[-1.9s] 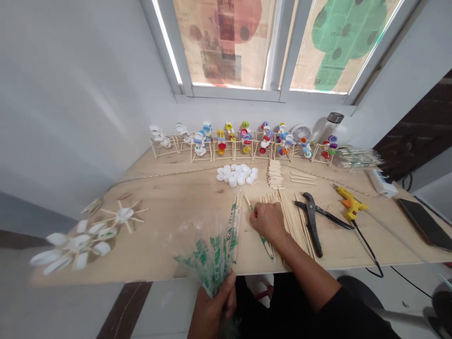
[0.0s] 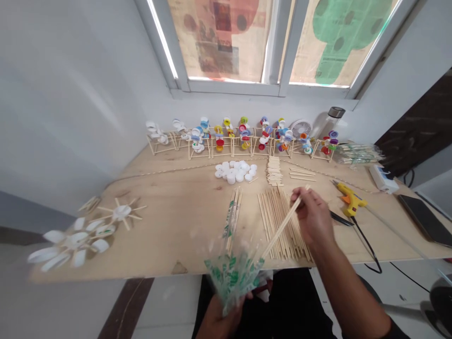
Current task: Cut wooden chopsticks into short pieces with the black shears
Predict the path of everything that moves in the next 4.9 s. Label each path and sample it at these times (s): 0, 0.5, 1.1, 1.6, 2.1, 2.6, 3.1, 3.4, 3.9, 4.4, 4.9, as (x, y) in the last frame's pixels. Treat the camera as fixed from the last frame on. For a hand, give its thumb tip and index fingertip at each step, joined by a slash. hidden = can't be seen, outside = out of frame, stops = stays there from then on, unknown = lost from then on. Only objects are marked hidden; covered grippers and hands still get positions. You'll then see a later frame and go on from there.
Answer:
bundle of clear green-printed wrappers: (232, 274) (176, 274) (149, 273) (215, 225) (214, 222) (217, 257) (216, 263) (226, 265) (229, 272) (184, 266) (188, 262)
pair of wooden chopsticks: (281, 229) (274, 223) hidden hidden hidden hidden hidden hidden hidden hidden hidden
pair of wooden chopsticks: (234, 223) (234, 223) (234, 223) (229, 227) (232, 232) (254, 241) (252, 236) (259, 241) (282, 216) (267, 225) hidden
left hand: (246, 293)/(245, 297) (202, 276)/(205, 280) (186, 262)/(184, 270) (213, 241)/(216, 237) (217, 239)/(215, 247) (240, 267)/(244, 284) (242, 269)/(244, 281) (246, 277)/(248, 289) (240, 291)/(238, 300) (214, 274)/(202, 288) (214, 264)/(206, 279)
right hand: (300, 190)/(296, 193) (272, 186)/(270, 196) (253, 204)/(252, 200) (239, 227)/(238, 225) (245, 225)/(242, 222) (260, 208)/(254, 216) (251, 233)/(242, 242) (265, 215)/(258, 220) (302, 182)/(297, 184) (269, 193)/(270, 202) (256, 202)/(255, 201)

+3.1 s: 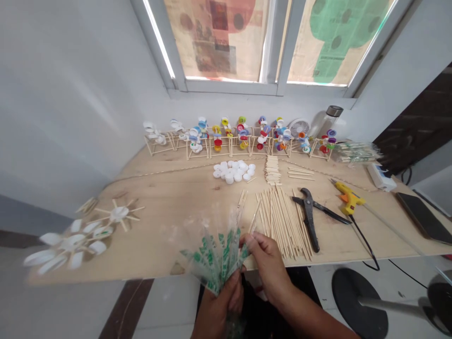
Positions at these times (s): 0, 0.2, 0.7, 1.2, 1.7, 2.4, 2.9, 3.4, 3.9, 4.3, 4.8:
bundle of clear green-printed wrappers: (214, 263) (224, 264) (228, 272) (182, 266) (186, 262) (188, 262) (187, 263) (189, 263) (195, 263) (209, 256) (223, 262)
pair of wooden chopsticks: (249, 235) (256, 241) (279, 216) (266, 224) hidden hidden hidden hidden hidden hidden hidden
pair of wooden chopsticks: (239, 216) (239, 216) (239, 216) (239, 216) (239, 216) (239, 216) (229, 233) (242, 236) (255, 229) (243, 248) (250, 234)
left hand: (240, 268)/(242, 280) (245, 277)/(247, 288) (238, 290)/(237, 299) (213, 274)/(201, 288) (212, 264)/(204, 279) (215, 267)/(205, 281) (214, 267)/(204, 283) (217, 268)/(206, 285) (220, 269)/(209, 288) (238, 261)/(242, 263) (245, 268)/(252, 276)
right hand: (249, 233)/(241, 241) (263, 215)/(256, 219) (300, 181)/(295, 183) (267, 192)/(269, 201) (255, 202)/(254, 201) (256, 227)/(257, 230) (240, 221)/(242, 219) (245, 221)/(246, 216) (255, 217)/(251, 208) (249, 230)/(249, 214) (255, 221)/(253, 212)

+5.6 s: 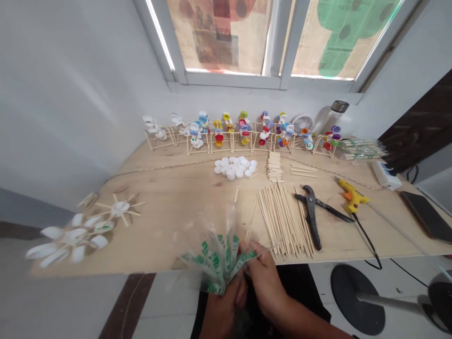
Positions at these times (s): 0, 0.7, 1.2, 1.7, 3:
bundle of clear green-printed wrappers: (229, 261) (233, 262) (180, 273) (184, 264) (187, 263)
pair of wooden chopsticks: (249, 234) (259, 238) (278, 219) (267, 221) hidden
pair of wooden chopsticks: (233, 209) (233, 209) (233, 209) (233, 209) (239, 232)
right hand: (243, 243)/(237, 254) (267, 209)/(264, 217) (278, 183)/(278, 190) (267, 194)/(265, 195) (238, 222)/(237, 219)

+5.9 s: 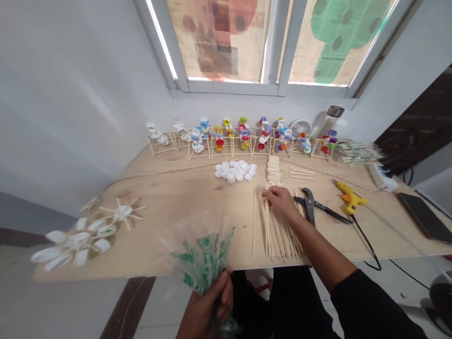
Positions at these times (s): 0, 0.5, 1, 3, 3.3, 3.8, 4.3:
bundle of clear green-printed wrappers: (205, 264) (219, 251) (188, 259) (239, 246) (244, 240) (254, 239) (259, 241)
single green-printed wrapper: hidden (242, 229) (260, 208) hidden (247, 225) (252, 223) (253, 221)
left hand: (229, 269)/(230, 279) (242, 257)/(246, 265) (219, 249)/(217, 252) (234, 240)/(240, 225) (229, 236)/(240, 220) (237, 243)/(248, 223) (240, 247)/(255, 224)
right hand: (265, 191)/(266, 200) (250, 215)/(247, 219) (279, 204)/(278, 204) (246, 243)/(241, 248) (250, 232)/(249, 241) (247, 223)/(251, 227) (250, 221)/(251, 222)

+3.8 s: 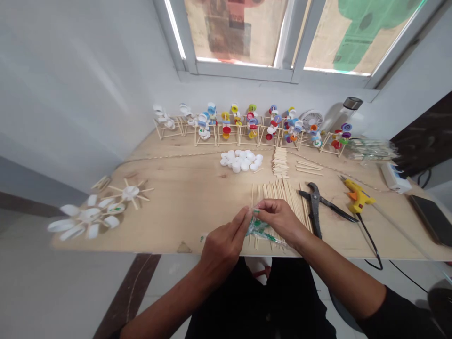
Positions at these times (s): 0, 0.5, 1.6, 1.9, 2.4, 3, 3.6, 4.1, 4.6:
bundle of clear green-printed wrappers: (257, 229) (263, 231) (254, 233) (249, 238) (248, 243) (243, 233) (248, 231) (246, 248) (239, 244)
single green-printed wrapper: (256, 213) (257, 211) (258, 212) (257, 216) (253, 219) (251, 224) (250, 227) (251, 231) (246, 240)
left hand: (239, 232)/(252, 213) (242, 235)/(259, 215) (243, 243)/(250, 212) (246, 244)/(252, 221) (249, 231)/(250, 221) (250, 230)/(247, 230) (251, 231)/(250, 229) (250, 229)/(253, 226) (233, 224)/(234, 228)
right hand: (252, 212)/(255, 217) (254, 211)/(255, 212) (258, 212)/(253, 215) (257, 214)/(253, 212) (258, 215)/(249, 219) (254, 224)/(251, 225) (258, 231)/(253, 235) (257, 236)/(251, 241) (258, 244)/(248, 244)

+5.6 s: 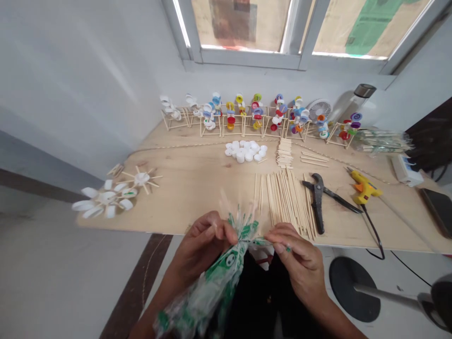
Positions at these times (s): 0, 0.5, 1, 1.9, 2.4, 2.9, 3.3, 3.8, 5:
bundle of clear green-printed wrappers: (219, 273) (202, 259) (197, 257) (148, 282) hidden hidden hidden hidden hidden
single green-printed wrapper: (256, 242) (253, 248) (253, 256) (171, 273) hidden hidden hidden hidden hidden
left hand: (221, 230)/(218, 240) (220, 211)/(219, 218) (211, 211)/(212, 217) (152, 279)/(148, 287) unknown
right hand: (276, 245)/(266, 240) (277, 265)/(266, 259) (287, 286)/(273, 279) (248, 285)/(239, 266) (247, 277)/(237, 267) (304, 213)/(304, 194) (288, 206)/(288, 189) (288, 196)/(284, 187) (296, 194)/(297, 182)

